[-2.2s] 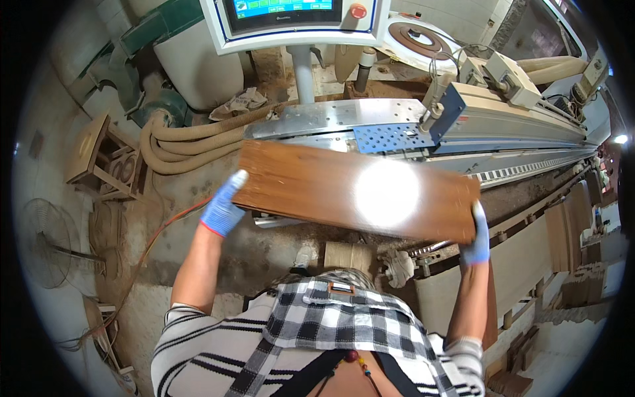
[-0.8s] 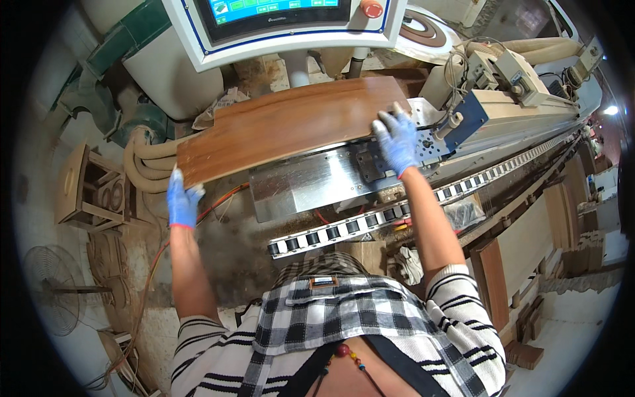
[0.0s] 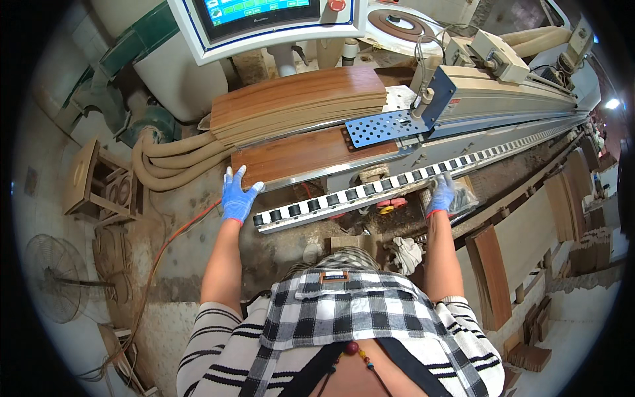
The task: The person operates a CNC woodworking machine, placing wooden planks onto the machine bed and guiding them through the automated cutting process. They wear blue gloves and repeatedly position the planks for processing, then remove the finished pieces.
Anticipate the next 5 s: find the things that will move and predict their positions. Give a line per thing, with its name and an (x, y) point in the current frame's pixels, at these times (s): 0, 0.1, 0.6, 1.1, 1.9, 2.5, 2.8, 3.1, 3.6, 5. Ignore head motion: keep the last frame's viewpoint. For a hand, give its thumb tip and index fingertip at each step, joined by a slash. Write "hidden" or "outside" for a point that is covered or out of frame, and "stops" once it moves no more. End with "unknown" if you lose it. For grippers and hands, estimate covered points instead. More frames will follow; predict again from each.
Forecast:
brown wood-grain plank: (314, 154) (317, 152) (338, 149) (383, 149) (407, 149) hidden hidden hidden hidden hidden
brown wood-grain plank: (297, 93) (297, 93) (297, 93) (297, 93) (297, 93) (297, 94) (292, 108) (268, 145) (298, 170) (318, 151)
left hand: (262, 186)/(241, 168) (264, 185)/(244, 169) (286, 178)/(267, 167) (334, 139)/(332, 135) (348, 117)/(350, 118) (297, 116)/(278, 87) (261, 133)/(266, 110) (224, 185)/(233, 160) (280, 195)/(281, 173) (257, 187)/(244, 172)
right hand: (439, 175)/(443, 171) (448, 173)/(451, 174) (447, 166)/(453, 178) (443, 165)/(454, 177) (447, 168)/(452, 179) stops

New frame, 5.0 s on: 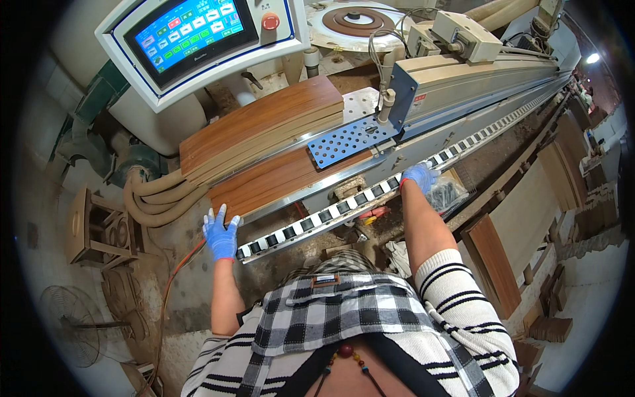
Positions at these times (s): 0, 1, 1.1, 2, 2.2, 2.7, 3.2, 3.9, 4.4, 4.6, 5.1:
brown wood-grain plank: (290, 174) (333, 159) (344, 160) hidden hidden hidden hidden hidden hidden hidden hidden
brown wood-grain plank: (259, 116) (259, 116) (259, 116) (256, 122) (252, 127) (231, 212) (281, 183) (285, 177) (287, 175) (290, 175) (303, 170)
left hand: (237, 219)/(223, 206) (282, 174)/(271, 159) (263, 151)/(247, 131) (234, 149)/(235, 132) (226, 157)/(227, 141) (199, 244)/(200, 230) (265, 210)/(261, 197) (231, 222)/(214, 209) (230, 221)/(215, 208) (234, 219)/(220, 206) (250, 211)/(235, 199)

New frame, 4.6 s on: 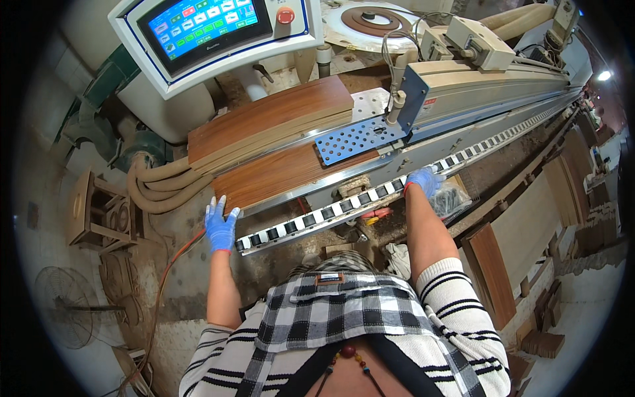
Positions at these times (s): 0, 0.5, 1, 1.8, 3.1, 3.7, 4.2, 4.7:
brown wood-grain plank: (296, 170) (309, 166) (337, 158) (384, 153) hidden hidden hidden hidden
brown wood-grain plank: (268, 113) (268, 113) (268, 113) (271, 119) (286, 177) (288, 172) stops
left hand: (236, 211)/(223, 196) (253, 204)/(239, 191) (297, 187)/(283, 173) (263, 145)/(250, 122) (276, 201)/(271, 182) (239, 213)/(219, 197) stops

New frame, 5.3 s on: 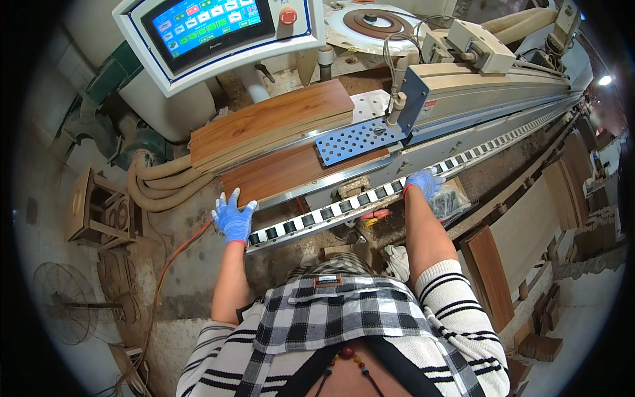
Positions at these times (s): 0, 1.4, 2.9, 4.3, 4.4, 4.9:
brown wood-grain plank: (304, 169) (381, 156) hidden hidden hidden hidden
brown wood-grain plank: (271, 117) (273, 118) (293, 175) (299, 169) stops
left hand: (254, 204)/(236, 190) (194, 144)/(196, 150) (242, 217)/(216, 196) (244, 208)/(223, 194) stops

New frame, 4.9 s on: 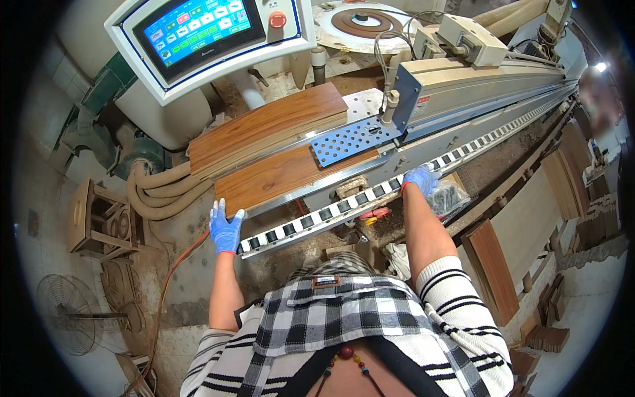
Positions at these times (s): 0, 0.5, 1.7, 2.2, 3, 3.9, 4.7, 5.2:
brown wood-grain plank: (296, 171) (315, 165) (382, 151) hidden hidden hidden hidden hidden
brown wood-grain plank: (266, 120) (266, 120) (265, 127) (241, 186) (279, 178) (281, 176) (287, 173) (300, 169)
left hand: (242, 212)/(222, 199) (263, 203)/(241, 191) (254, 155)/(243, 134) (208, 218)/(209, 196) (269, 200)/(261, 182) (236, 215)/(215, 202) (240, 213)/(219, 199) (258, 206)/(236, 192)

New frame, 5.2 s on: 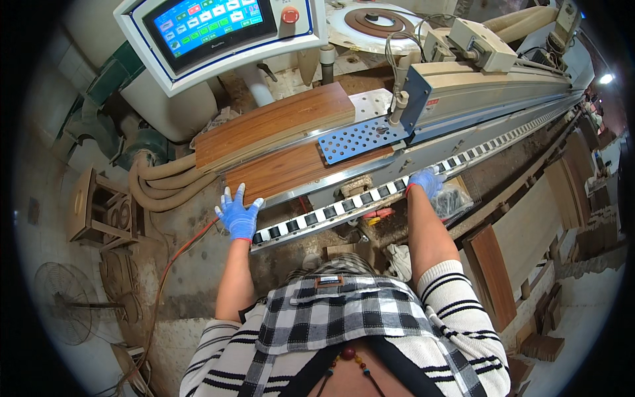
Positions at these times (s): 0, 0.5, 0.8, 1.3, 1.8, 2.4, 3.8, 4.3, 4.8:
brown wood-grain plank: (309, 166) (330, 159) (340, 155) (340, 155) hidden hidden hidden hidden hidden
brown wood-grain plank: (273, 120) (273, 120) (273, 120) (274, 123) (260, 135) (267, 196) (295, 169) (294, 168) (308, 166)
left hand: (261, 201)/(240, 186) (302, 186)/(280, 168) (290, 151)/(276, 132) (273, 148)/(262, 126) (232, 168)/(234, 152) (243, 222)/(246, 206) (242, 209)/(224, 194) (241, 209)/(223, 194) (257, 203)/(238, 189)

